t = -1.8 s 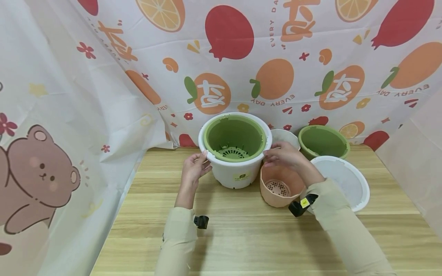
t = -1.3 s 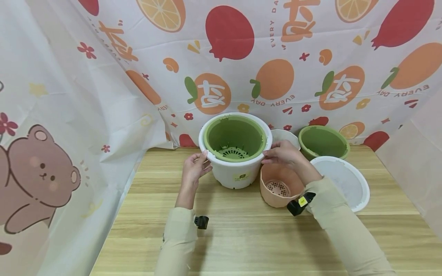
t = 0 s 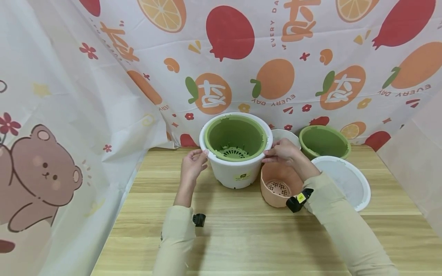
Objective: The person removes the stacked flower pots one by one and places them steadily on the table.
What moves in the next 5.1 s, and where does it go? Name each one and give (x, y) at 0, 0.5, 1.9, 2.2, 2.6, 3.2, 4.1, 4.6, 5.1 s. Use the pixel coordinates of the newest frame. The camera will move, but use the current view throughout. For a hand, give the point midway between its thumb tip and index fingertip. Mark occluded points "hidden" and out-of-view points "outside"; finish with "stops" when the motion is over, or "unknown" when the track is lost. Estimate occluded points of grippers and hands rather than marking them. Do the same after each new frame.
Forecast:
left hand: (193, 150) (187, 145) (199, 136) (199, 137) (201, 138) (201, 143) stops

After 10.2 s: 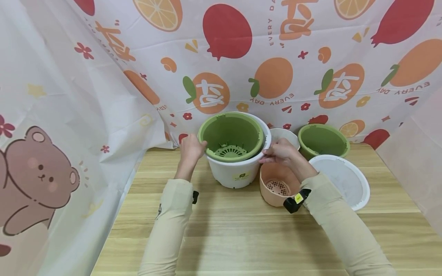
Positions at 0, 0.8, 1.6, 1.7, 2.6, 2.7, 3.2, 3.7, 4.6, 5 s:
green plastic flower pot: (231, 138) (230, 137) (232, 136) (232, 136) (231, 135) (231, 134) (230, 133) (229, 131) (228, 124) (228, 121)
left hand: (191, 143) (191, 143) (190, 141) (190, 142) (190, 142) (191, 142) (190, 141) (188, 138) (183, 131) (183, 130)

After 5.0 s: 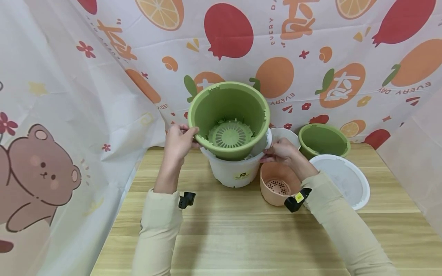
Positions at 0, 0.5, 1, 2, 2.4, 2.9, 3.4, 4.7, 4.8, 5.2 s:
green plastic flower pot: (229, 120) (229, 116) (222, 110) (187, 109) (169, 112) (155, 115) (154, 124) (164, 149) (165, 149) (170, 150)
left hand: (184, 129) (180, 126) (173, 124) (137, 125) (121, 130) (108, 134) (109, 140) (130, 161) (132, 161) (138, 162)

